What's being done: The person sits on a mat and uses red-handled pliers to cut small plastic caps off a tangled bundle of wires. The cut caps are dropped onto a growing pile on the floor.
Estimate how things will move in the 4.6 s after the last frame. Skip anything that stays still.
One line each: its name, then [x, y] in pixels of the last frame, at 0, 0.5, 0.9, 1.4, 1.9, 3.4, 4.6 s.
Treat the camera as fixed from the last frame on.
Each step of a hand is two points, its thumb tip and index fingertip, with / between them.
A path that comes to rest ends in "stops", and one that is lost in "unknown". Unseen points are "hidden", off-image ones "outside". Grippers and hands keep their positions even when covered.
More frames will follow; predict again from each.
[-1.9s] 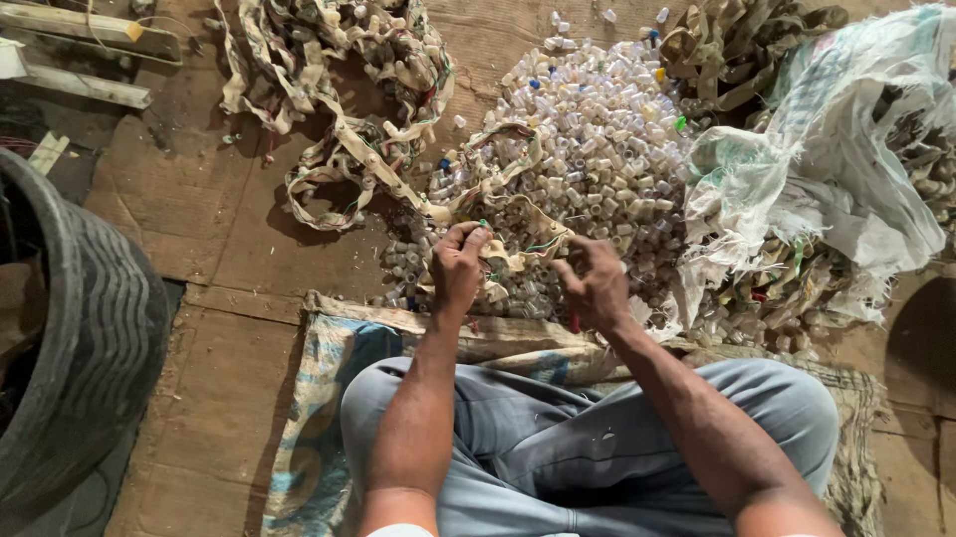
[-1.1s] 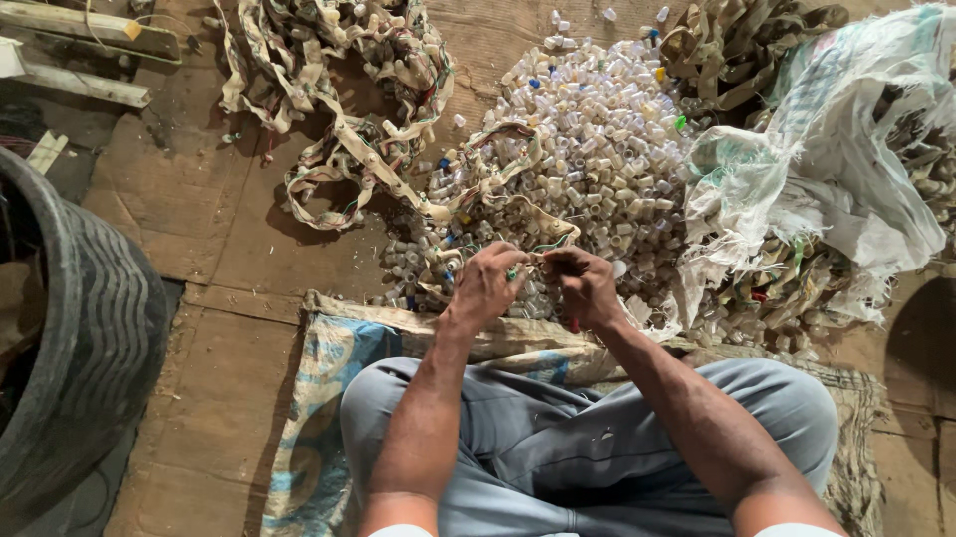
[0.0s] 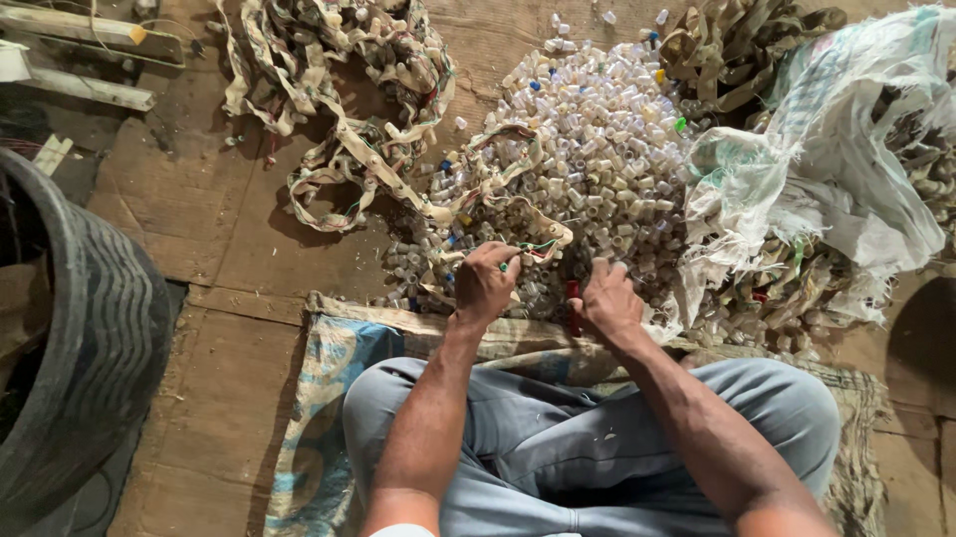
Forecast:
red-handled pliers: [575, 294] [583, 268] [547, 301] [544, 296] [545, 292] [567, 304] [567, 304]
tangled beige wire strand with caps: [523, 242] [516, 238] [508, 238] [508, 240] [509, 236] [543, 245] [507, 249]
left hand: [516, 258]/[515, 250] [508, 253]/[505, 245] [498, 252]/[493, 243] [505, 258]/[504, 251] [503, 255]/[500, 242] [525, 278]/[531, 276] [521, 269]/[496, 231]
right hand: [572, 298]/[601, 266] [579, 289]/[576, 298] [551, 327]/[563, 337] [545, 324]/[556, 329] [537, 318]/[550, 318] [555, 262]/[554, 263] [564, 283]/[580, 273]

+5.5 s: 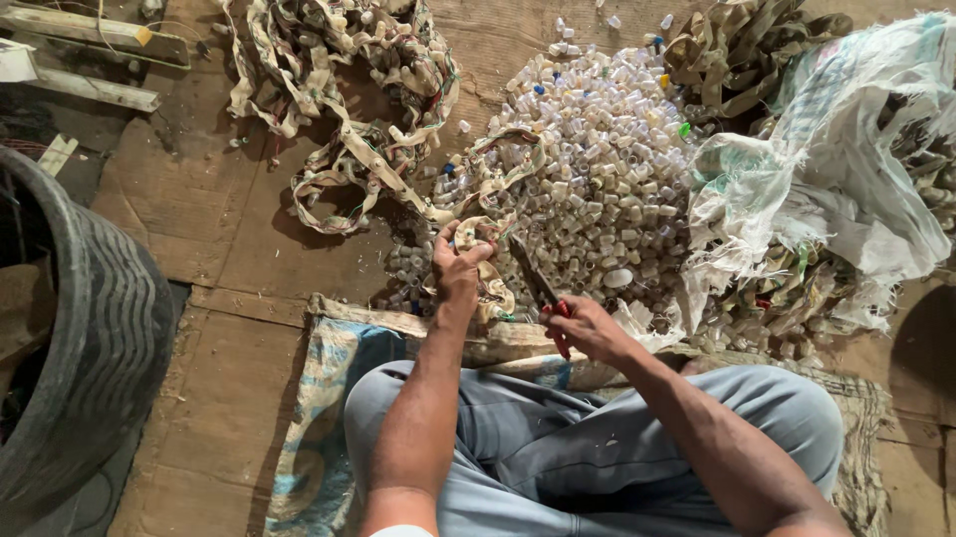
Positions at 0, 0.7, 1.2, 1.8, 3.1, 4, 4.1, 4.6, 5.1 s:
red-handled pliers: [542, 292] [534, 297] [535, 294] [539, 291] [534, 295] [557, 281] [557, 286] [562, 291] [568, 323]
tangled beige wire strand with caps: [480, 239] [478, 241] [479, 241] [479, 239] [478, 245] [478, 241] [478, 243] [494, 243] [527, 252]
left hand: [486, 247]/[460, 221] [490, 258]/[467, 230] [487, 257]/[470, 229] [491, 253]/[471, 220] [490, 259]/[477, 227] [488, 260]/[476, 229] [490, 259]/[479, 225] [493, 251]/[497, 229] [529, 273]/[540, 250]
right hand: [544, 317]/[546, 322] [535, 325]/[541, 331] [533, 319]/[550, 305] [534, 308]/[552, 325] [541, 323]/[558, 321] [548, 294]/[556, 319] [546, 293]/[562, 315] [553, 300]/[563, 315] [542, 277]/[541, 272]

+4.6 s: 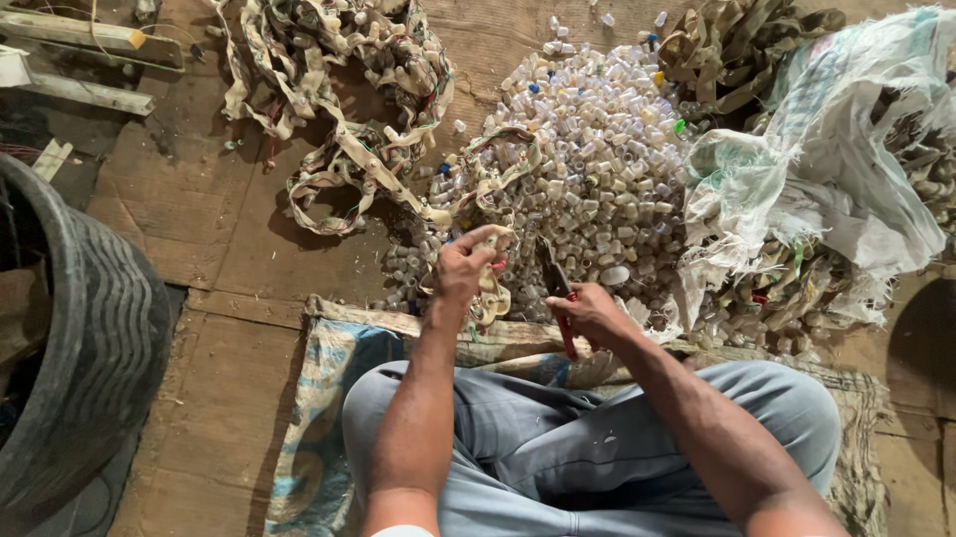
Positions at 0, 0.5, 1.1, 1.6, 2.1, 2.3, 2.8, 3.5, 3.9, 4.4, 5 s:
red-handled pliers: [559, 289] [565, 322] [565, 322] [565, 322] [566, 303] [561, 291] [549, 311] [540, 307] [539, 303] [534, 310] [558, 301]
tangled beige wire strand with caps: [491, 243] [524, 251] [518, 244] [513, 247] [497, 240] [494, 235] [480, 232] [486, 235] [487, 235] [485, 233] [489, 256]
left hand: [490, 251]/[494, 228] [526, 272]/[537, 250] [534, 266]/[540, 260] [538, 275]/[535, 266] [514, 254]/[511, 253] [508, 252]/[505, 252] [494, 248]/[492, 246] [504, 254]/[503, 252] [503, 255]/[503, 251] [504, 252]/[504, 251] [473, 246]/[483, 239]
right hand: [551, 299]/[561, 314] [539, 276]/[539, 272] [546, 274]/[540, 271] [551, 279]/[543, 260] [561, 318]/[583, 328] [557, 302]/[563, 314] [546, 314]/[546, 310] [533, 319]/[556, 315] [540, 317]/[558, 299] [535, 310]/[544, 322] [551, 299]/[553, 301]

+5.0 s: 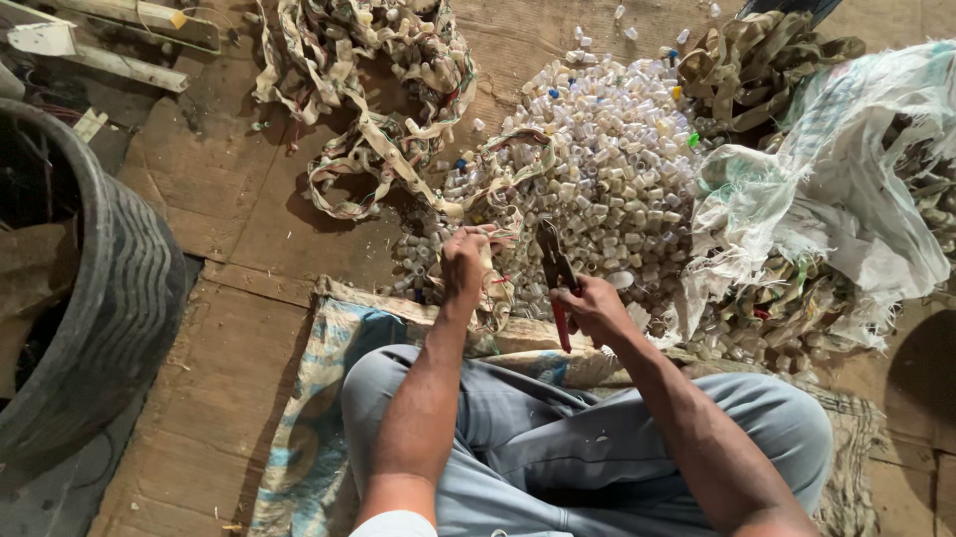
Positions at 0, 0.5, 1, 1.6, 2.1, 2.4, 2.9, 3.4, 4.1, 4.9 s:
red-handled pliers: [560, 279] [577, 314] [577, 314] [577, 314] [577, 314] [577, 314] [564, 281] [548, 272] [540, 284] [543, 286]
tangled beige wire strand with caps: [496, 246] [534, 246] [541, 252] [529, 248] [523, 251] [502, 244] [484, 234] stops
left hand: [482, 235]/[491, 228] [557, 298]/[556, 293] [540, 260]/[551, 271] [535, 264]/[517, 247] [537, 266]/[530, 256] [521, 257]/[513, 253] [504, 241]/[493, 240] [499, 240]/[487, 241] [489, 238]/[463, 235] [494, 245]/[467, 231]
right hand: [554, 292]/[556, 295] [565, 257]/[556, 269] [549, 269]/[546, 264] [553, 269]/[547, 267] [557, 264]/[545, 263] [563, 313]/[590, 289] [550, 291]/[557, 303] [548, 290]/[534, 298] [543, 330]/[542, 310] [556, 325]/[553, 311]

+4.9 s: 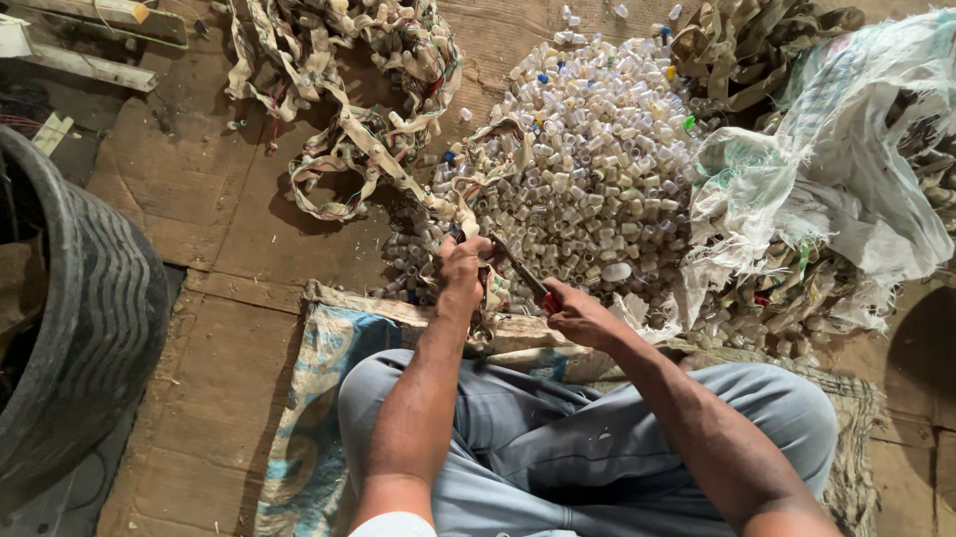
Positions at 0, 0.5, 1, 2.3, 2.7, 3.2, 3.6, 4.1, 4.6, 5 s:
red-handled pliers: [535, 285] [540, 285] [539, 278] [552, 300] [534, 286] [544, 289] [553, 305] [553, 305] [553, 305] [542, 284]
tangled beige wire strand with caps: [468, 227] [468, 228] [466, 226] [433, 224] [447, 219] [492, 213] [546, 239] [530, 238] [503, 228] [490, 220]
left hand: [485, 240]/[458, 227] [483, 240]/[467, 230] [482, 242]/[469, 230] [423, 213]/[435, 228] [461, 218]/[470, 231] [492, 233]/[495, 239] [543, 262]/[535, 245] [539, 262]/[533, 250] [515, 248]/[499, 234] [500, 238]/[481, 224]
right hand: [551, 320]/[547, 306] [550, 312]/[546, 303] [526, 302]/[530, 312] [544, 325]/[554, 343] [538, 311]/[541, 314] [542, 306]/[552, 301] [554, 258]/[546, 251] [560, 254]/[550, 261] [558, 315]/[577, 292] [544, 303]/[548, 309]

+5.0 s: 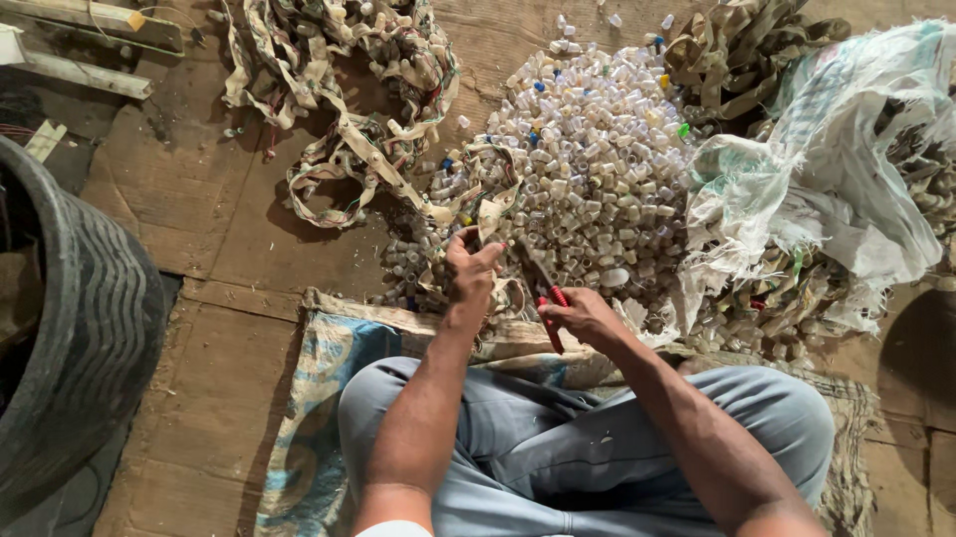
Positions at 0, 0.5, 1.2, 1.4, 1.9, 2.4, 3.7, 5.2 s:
red-handled pliers: [542, 289] [532, 292] [532, 295] [531, 295] [531, 290] [544, 277] [551, 317] [546, 296]
tangled beige wire strand with caps: [488, 225] [472, 218] [473, 221] [475, 222] [473, 220] [476, 219] [518, 243] [500, 230]
left hand: [498, 243]/[479, 229] [482, 235]/[464, 224] [485, 238]/[467, 226] [489, 240]/[471, 226] [486, 242]/[471, 227] [482, 240]/[478, 231] [542, 271]/[537, 258] [511, 251]/[509, 244]
right hand: [543, 308]/[547, 314] [539, 325]/[542, 326] [535, 323]/[548, 322] [533, 325]/[550, 323] [528, 315]/[546, 324] [537, 298]/[543, 312] [552, 274]/[555, 273] [546, 318]/[564, 320]

